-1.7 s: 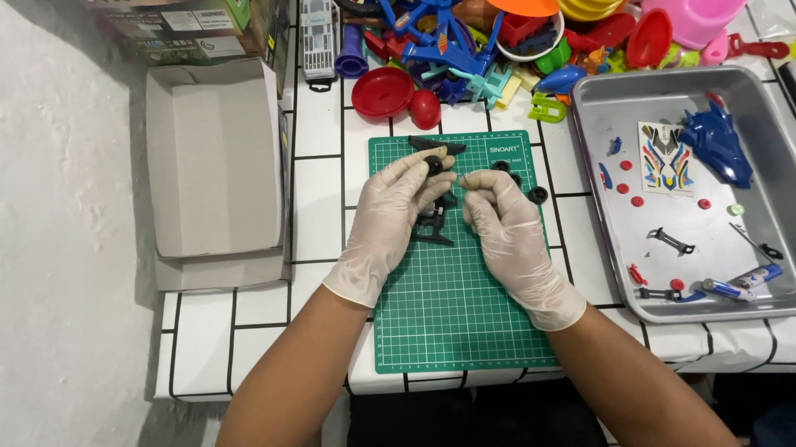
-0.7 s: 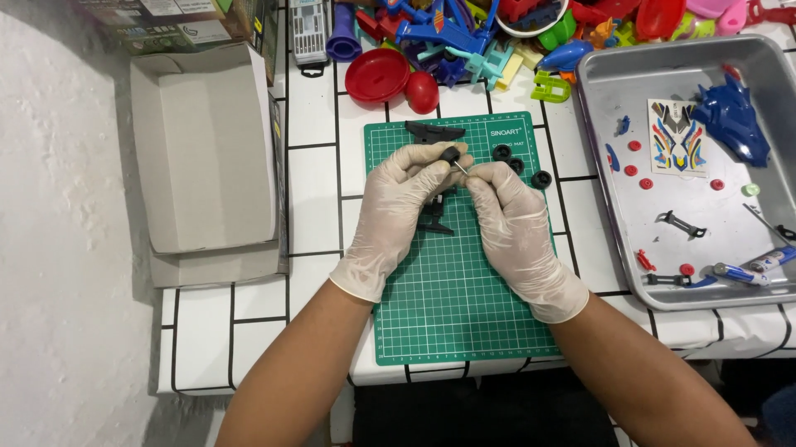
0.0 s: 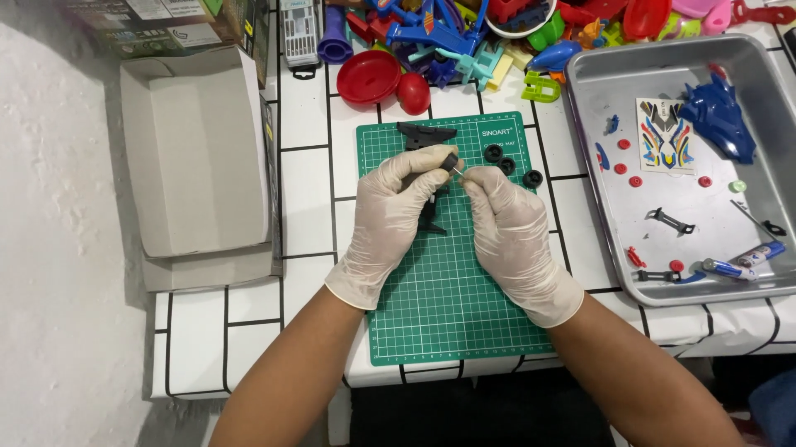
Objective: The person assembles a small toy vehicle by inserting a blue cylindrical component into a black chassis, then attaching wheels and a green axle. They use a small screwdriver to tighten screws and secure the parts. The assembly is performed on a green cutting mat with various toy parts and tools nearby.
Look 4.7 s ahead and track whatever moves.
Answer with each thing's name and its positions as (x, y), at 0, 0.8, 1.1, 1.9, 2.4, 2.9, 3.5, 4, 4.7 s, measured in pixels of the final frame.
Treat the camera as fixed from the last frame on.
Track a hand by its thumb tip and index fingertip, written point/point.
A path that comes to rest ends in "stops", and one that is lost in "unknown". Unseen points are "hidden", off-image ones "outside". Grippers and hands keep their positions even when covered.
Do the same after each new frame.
small black wheel: (449, 161) (419, 153) (420, 156) (429, 163) (476, 144) (480, 147) (449, 185) stops
thin metal axle: (459, 174) (447, 167) (449, 170) (454, 173) (503, 150) (504, 154) (470, 185) stops
left hand: (449, 170)/(449, 154) (426, 154)/(420, 135) (427, 155)/(419, 135) (433, 160)/(429, 126) (398, 148)/(398, 114) (397, 148)/(403, 119) (382, 166)/(382, 95) (412, 167)/(412, 114) (365, 196)/(374, 90)
right hand: (470, 184)/(460, 182) (460, 182)/(467, 154) (464, 180)/(468, 166) (470, 177)/(471, 175) (523, 155)/(519, 155) (521, 158)/(523, 161) (495, 185)/(506, 174) (509, 183)/(508, 160) (475, 186)/(477, 183)

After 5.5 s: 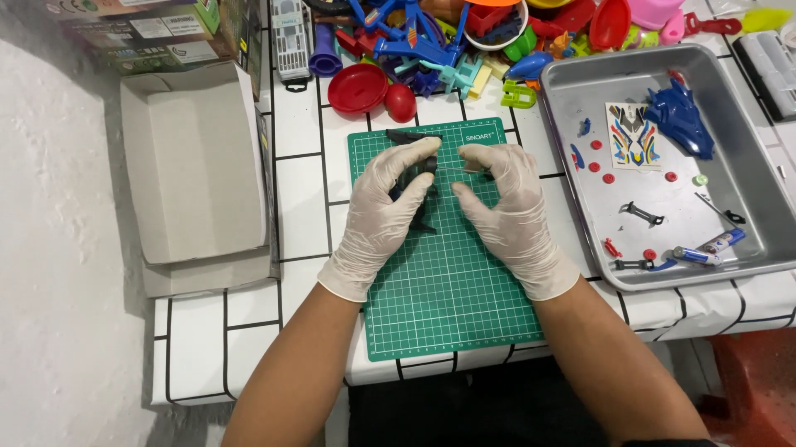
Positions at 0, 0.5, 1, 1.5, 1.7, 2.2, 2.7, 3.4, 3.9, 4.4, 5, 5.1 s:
black toy car chassis with motor: (409, 181) (409, 181) (409, 181) (409, 181) (409, 181) (409, 181) (409, 181) (409, 181) (409, 181) (417, 188) stops
small black wheel: (429, 164) (438, 168) (439, 171) (441, 171) (437, 164) (453, 158) (459, 171) (443, 174) (459, 153) (453, 158) stops
thin metal axle: (460, 171) (452, 175) (448, 179) (449, 178) (450, 174) (461, 183) (470, 191) (452, 182) (464, 160) (458, 165) (467, 173) (466, 172)
left hand: (436, 175)/(437, 142) (441, 180)/(445, 149) (444, 184)/(441, 155) (446, 184)/(443, 153) (439, 174)/(439, 143) (446, 164)/(458, 146) (445, 134)/(437, 86) (396, 169)/(385, 170) (401, 171)/(389, 176) (420, 166)/(422, 134) (422, 162)/(419, 144) (421, 161)/(418, 148)
right hand: (453, 181)/(461, 152) (452, 181)/(449, 168) (453, 182)/(446, 175) (455, 179)/(449, 175) (448, 179)/(448, 162) (565, 136)/(562, 117) (540, 146)/(535, 122) (456, 190)/(466, 189) (476, 173)/(479, 174) stops

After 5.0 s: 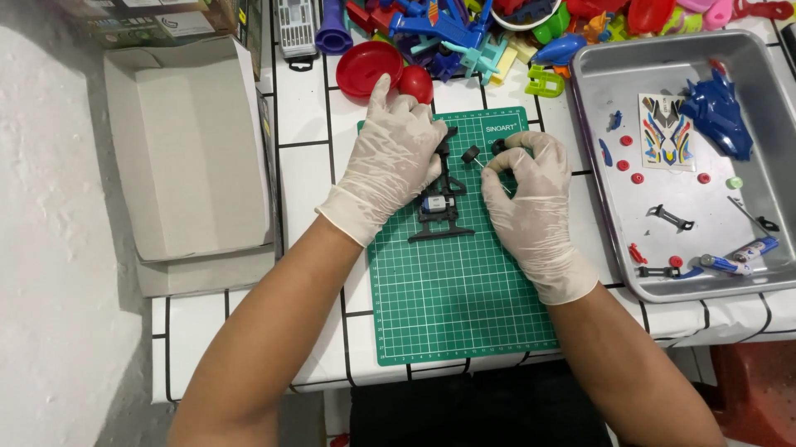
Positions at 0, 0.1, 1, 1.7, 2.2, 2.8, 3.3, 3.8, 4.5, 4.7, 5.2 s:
black toy car chassis with motor: (437, 184) (435, 184) (434, 169) (462, 186) (459, 186) (457, 195) (460, 197) (458, 202) (447, 201) (443, 200) (434, 189)
left hand: (435, 154)/(432, 134) (434, 153)/(431, 139) (417, 162)/(411, 165) (455, 170)/(453, 163) (450, 170)/(448, 160) (461, 186)/(457, 172) (464, 189)/(459, 170) (456, 155)/(482, 154) (461, 177)/(476, 170) (453, 176)/(469, 169) (440, 155)/(467, 160)
right hand: (489, 171)/(495, 172) (488, 171)/(494, 171) (501, 159)/(505, 141) (499, 167)/(490, 150) (493, 162)/(508, 112) (469, 181)/(482, 126) (478, 182)/(486, 128) (482, 185)/(493, 132) (482, 187)/(487, 135) (485, 184)/(481, 139) (542, 148)/(514, 154)

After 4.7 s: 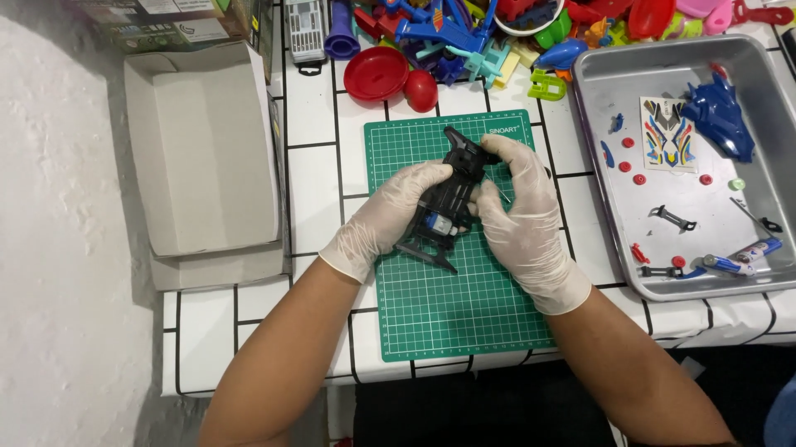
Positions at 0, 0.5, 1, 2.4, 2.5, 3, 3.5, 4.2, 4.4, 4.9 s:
black toy car chassis with motor: (449, 199) (441, 188) (430, 182) (426, 177) (427, 178) (430, 180) (432, 181) (432, 181) (429, 181) (424, 182)
left hand: (459, 176)/(475, 169) (447, 155)/(473, 160) (419, 148)/(436, 137) (428, 149)/(450, 131) (427, 149)/(449, 132) (428, 149)/(448, 134) (431, 150)/(448, 132) (430, 147)/(449, 131) (418, 148)/(444, 138) (412, 150)/(437, 141)
right hand: (490, 183)/(487, 139) (546, 147)/(519, 153) (477, 200)/(461, 167) (456, 207)/(438, 179) (452, 208)/(432, 181) (445, 212)/(425, 191) (445, 214)/(426, 195) (454, 208)/(439, 174) (485, 176)/(484, 132) (502, 168)/(505, 129)

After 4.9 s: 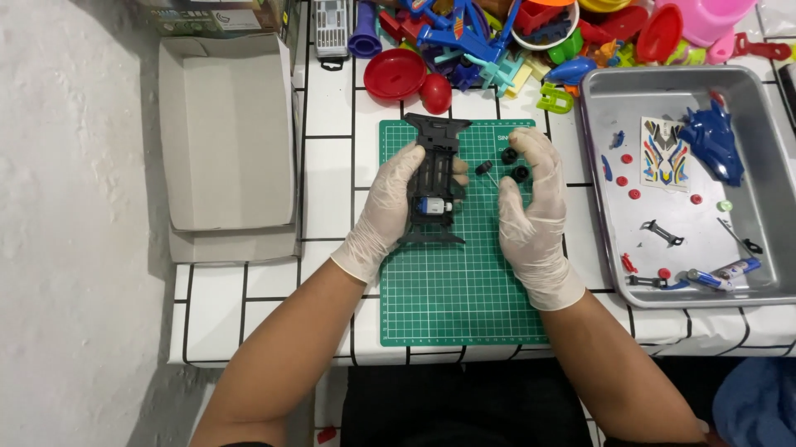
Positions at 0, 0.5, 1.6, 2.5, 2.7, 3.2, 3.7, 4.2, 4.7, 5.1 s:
black plastic retaining clip: (662, 232) (662, 232) (662, 232) (674, 223) (689, 199) (473, 173) (441, 171) (443, 173) (447, 179) (447, 171)
left hand: (426, 149)/(450, 143) (420, 147)/(442, 140) (423, 147)/(451, 146) (414, 145)/(454, 150) (417, 149)/(455, 149) (421, 150)/(451, 143) (436, 152)/(454, 133) (436, 153)/(456, 134) (446, 159)/(465, 138) (439, 158)/(458, 137)
right hand: (509, 173)/(514, 137) (534, 168)/(541, 124) (731, 267)/(721, 252) (684, 238)/(681, 229) (704, 212)/(696, 202) (495, 179)/(484, 167) (456, 175)/(452, 165) (454, 174)/(454, 169) (459, 172)/(461, 176) (466, 173)/(462, 158)

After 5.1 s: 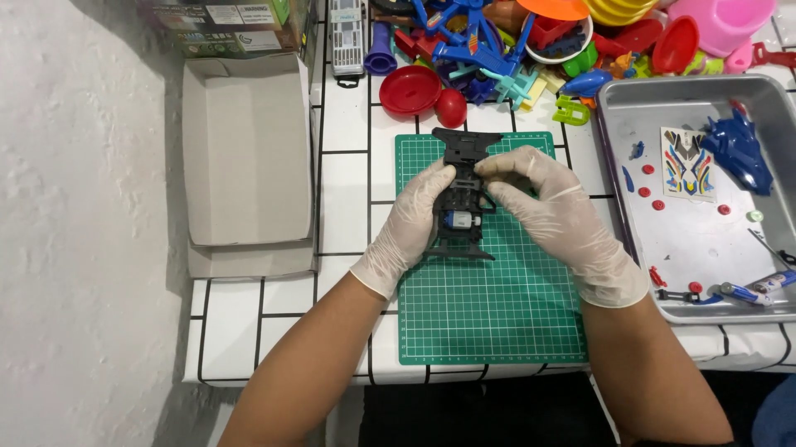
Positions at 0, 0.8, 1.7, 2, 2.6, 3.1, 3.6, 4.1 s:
black toy car chassis with motor: (461, 194) (464, 195) (462, 201) (463, 213) (469, 219) (468, 218) (467, 219) (452, 194)
black plastic retaining clip: (465, 184) (466, 185) (470, 189) (468, 198) (476, 204) (477, 203) (475, 202) (456, 183)
left hand: (458, 170)/(476, 149) (463, 171)/(481, 148) (465, 189)/(478, 156) (471, 195)/(488, 163) (479, 206)/(492, 175) (479, 205)/(495, 178) (477, 208)/(496, 183) (446, 172)/(465, 155)
right hand: (486, 185)/(481, 171) (470, 185)/(475, 170) (485, 182)/(502, 131) (471, 196)/(477, 154) (479, 204)/(477, 151) (485, 203)/(477, 145) (478, 198)/(478, 143) (526, 171)/(525, 130)

